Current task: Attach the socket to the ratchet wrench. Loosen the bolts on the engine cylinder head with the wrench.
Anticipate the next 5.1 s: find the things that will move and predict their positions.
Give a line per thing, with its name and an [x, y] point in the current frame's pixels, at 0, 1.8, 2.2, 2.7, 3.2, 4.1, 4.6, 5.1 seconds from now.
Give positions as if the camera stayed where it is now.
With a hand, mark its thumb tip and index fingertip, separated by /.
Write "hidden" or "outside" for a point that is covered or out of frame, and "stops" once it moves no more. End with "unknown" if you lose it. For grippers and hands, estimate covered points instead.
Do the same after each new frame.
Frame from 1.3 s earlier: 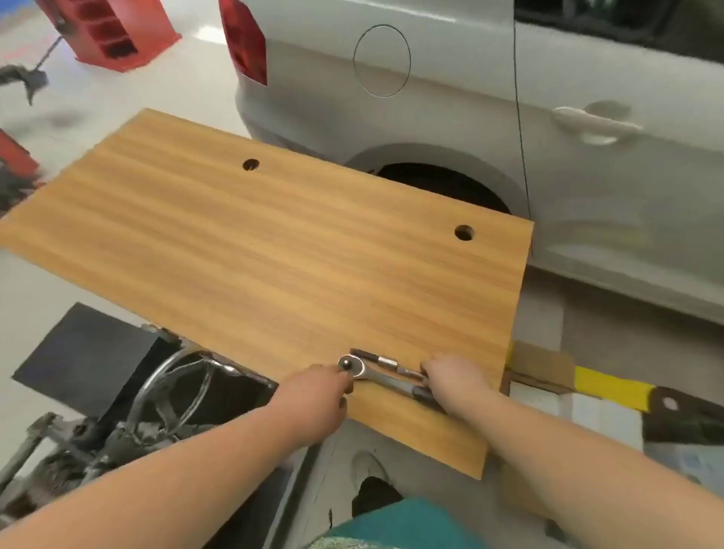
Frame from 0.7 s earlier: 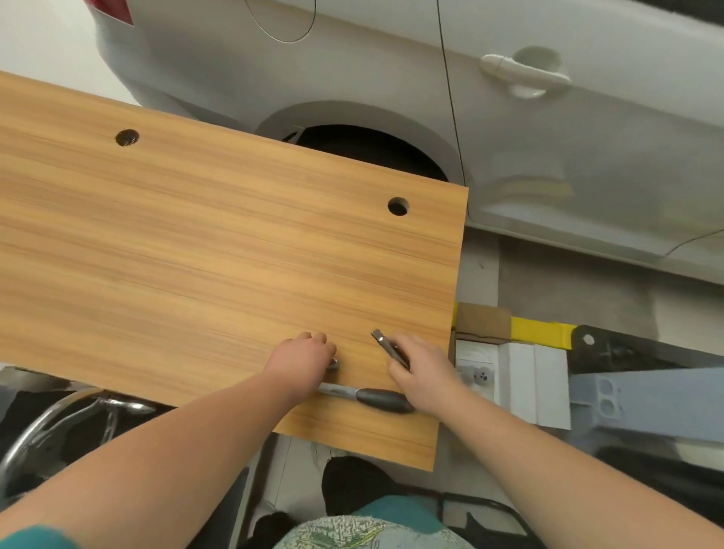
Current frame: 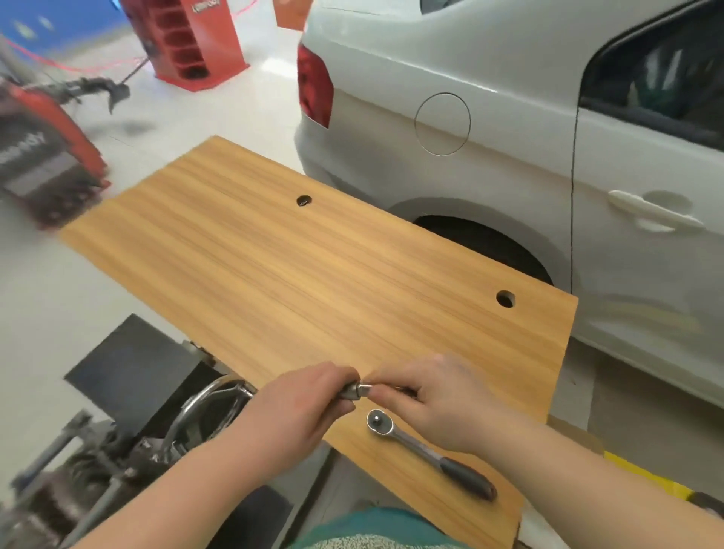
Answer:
ratchet wrench with black and red handle: [432, 456] [341, 447] outside outside hidden outside outside outside
steel socket extension bar: [385, 391] outside outside outside outside outside outside outside
chrome socket with dark bit: [350, 392] outside outside outside outside outside outside outside
left hand: [354, 396]/[359, 380] outside outside outside outside outside outside outside
right hand: [368, 387]/[357, 386] [297, 427]/[313, 406] outside outside outside outside outside outside

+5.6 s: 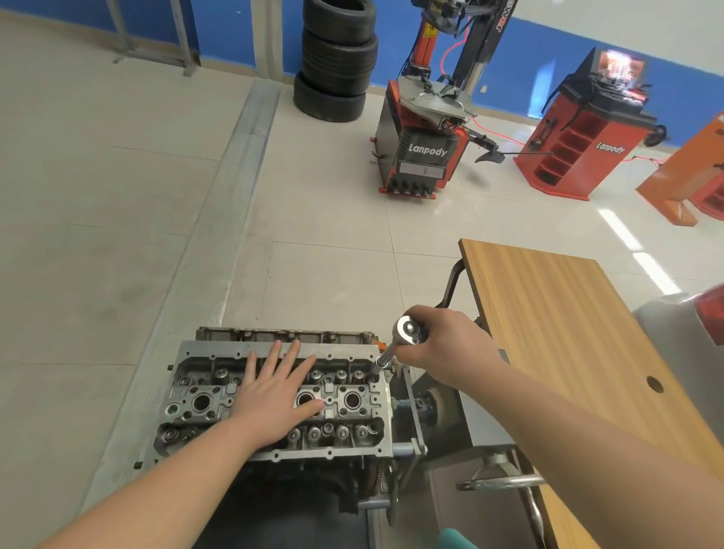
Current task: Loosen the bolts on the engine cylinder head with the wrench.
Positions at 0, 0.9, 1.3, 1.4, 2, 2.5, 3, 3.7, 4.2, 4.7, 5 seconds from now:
ratchet wrench with black and red handle: [436, 353] [427, 345] [441, 355] [447, 364] [438, 386] [431, 413] [427, 427] [420, 432] [429, 480] [451, 505] [439, 503]
steel socket extension bar: [389, 352] [381, 352] [386, 351] [387, 354] [384, 367] [385, 390] [377, 400] [374, 409] [368, 416] hidden hidden
chrome socket with dark bit: [379, 364] [372, 366] [375, 365] [374, 368] [374, 378] [374, 402] [366, 412] [363, 422] [357, 425] hidden hidden
left hand: [324, 397]/[311, 348] [322, 397]/[312, 350] [315, 403]/[301, 380] [315, 403]/[302, 379] [318, 422]/[303, 376] [307, 455]/[288, 414] [308, 463]/[290, 414] [305, 474]/[290, 425] [297, 475]/[285, 426] [442, 382]/[425, 380] [424, 387]/[423, 384]
right hand: [396, 347]/[407, 338] [384, 342]/[396, 330] [383, 329]/[410, 332] [384, 329]/[414, 335] [380, 347]/[413, 349] [394, 392]/[408, 384] [380, 397]/[403, 391] [376, 400]/[403, 394] [375, 407]/[396, 401] [468, 419]/[458, 416] [505, 514]/[507, 500]

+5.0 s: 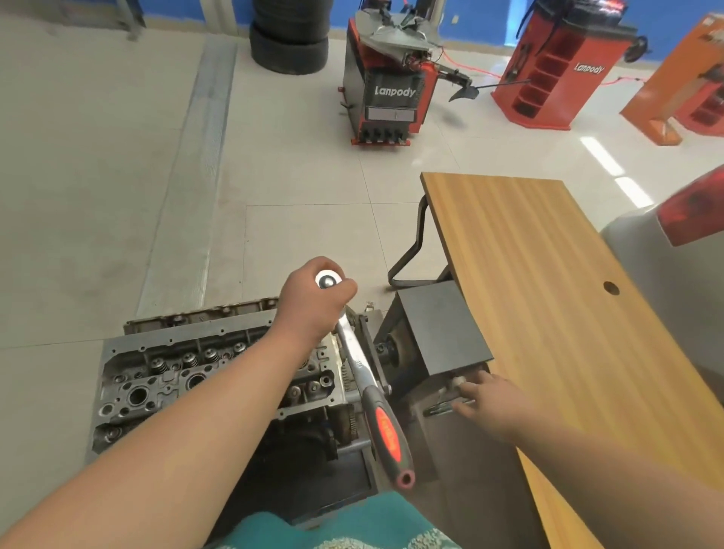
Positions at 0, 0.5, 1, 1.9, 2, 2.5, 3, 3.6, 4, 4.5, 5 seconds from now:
ratchet wrench with black and red handle: [365, 379] [359, 403] [353, 454] [367, 452] [373, 451] [377, 434] [379, 442] [367, 449] [370, 446] [329, 446] [304, 466]
left hand: [347, 286]/[346, 282] [342, 302]/[340, 299] [340, 340]/[337, 337] [350, 312]/[341, 327] [337, 306]/[341, 325] [337, 307]/[343, 339] [330, 318]/[336, 338] [334, 319]/[339, 339] [343, 379]/[352, 356] [344, 359]/[345, 354] [325, 426]/[314, 390]
right hand: [452, 401]/[457, 393] [443, 416]/[454, 405] [443, 461]/[455, 455] [340, 417]/[342, 395] [331, 422]/[335, 400] [346, 396]/[345, 388] [351, 399]/[348, 402] [327, 496]/[348, 506] [347, 493]/[361, 479] [287, 488]/[307, 479] [249, 521]/[272, 488]

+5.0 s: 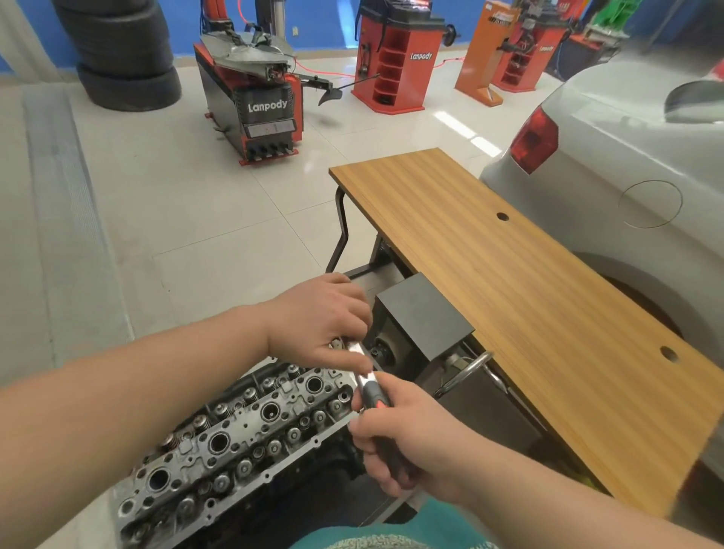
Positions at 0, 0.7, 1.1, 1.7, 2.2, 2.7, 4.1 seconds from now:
ratchet wrench with black and red handle: [370, 391] [385, 396] [408, 386] [437, 365] [397, 257] [386, 253] [441, 324]
left hand: [372, 356]/[345, 343] [378, 363]/[350, 340] [398, 358]/[365, 338] [415, 348]/[376, 335] [371, 284]/[360, 280] [369, 297]/[336, 265] [352, 321]/[364, 314]
right hand: [352, 439]/[355, 414] [372, 361]/[375, 420] [391, 352]/[401, 411] [411, 337]/[437, 387] [379, 226]/[386, 236] [360, 260]/[355, 263] [348, 297]/[378, 322]

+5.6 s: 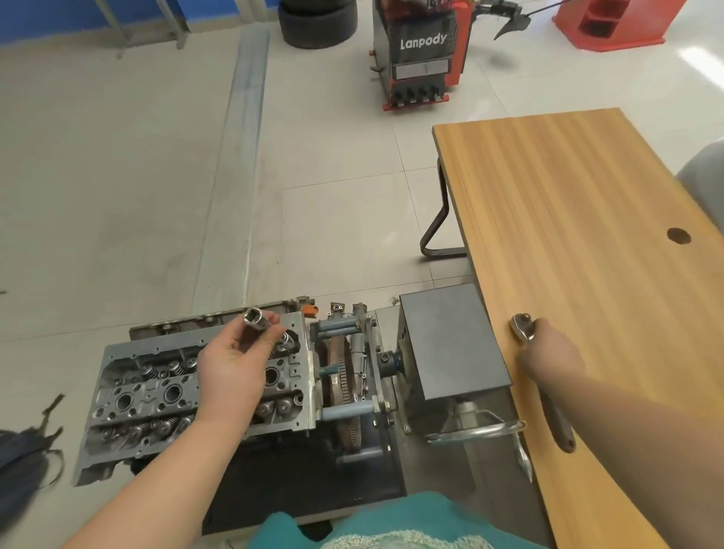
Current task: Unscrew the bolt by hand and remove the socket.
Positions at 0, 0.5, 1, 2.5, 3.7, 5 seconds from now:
ratchet wrench with black and red handle: [544, 383] [525, 386] [434, 481] stops
left hand: [279, 326]/[274, 315] [272, 328]/[274, 321] [278, 325]/[276, 322] [281, 335]/[280, 332] [279, 334]/[282, 334] [281, 336]/[276, 329]
right hand: [536, 350]/[537, 339] [512, 336]/[519, 329] [486, 407]/[487, 418] [234, 301]/[268, 300] [267, 310]/[251, 309] [257, 302]/[264, 301]

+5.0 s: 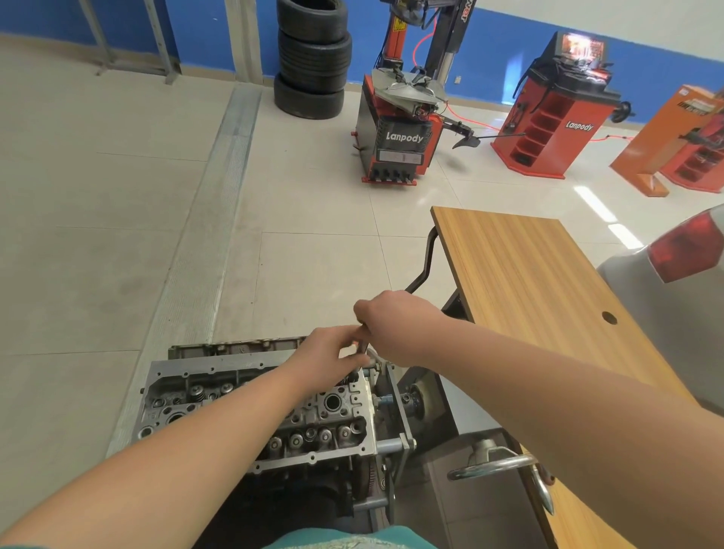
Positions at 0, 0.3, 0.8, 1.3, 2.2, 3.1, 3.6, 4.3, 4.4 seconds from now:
right hand: [369, 326]/[373, 326] [356, 322]/[375, 320] [356, 326]/[379, 327] [366, 324]/[374, 320] [373, 328]/[370, 325] [378, 339]/[361, 337] [358, 334]/[370, 320] [369, 341]/[355, 334] [353, 335]/[368, 322]

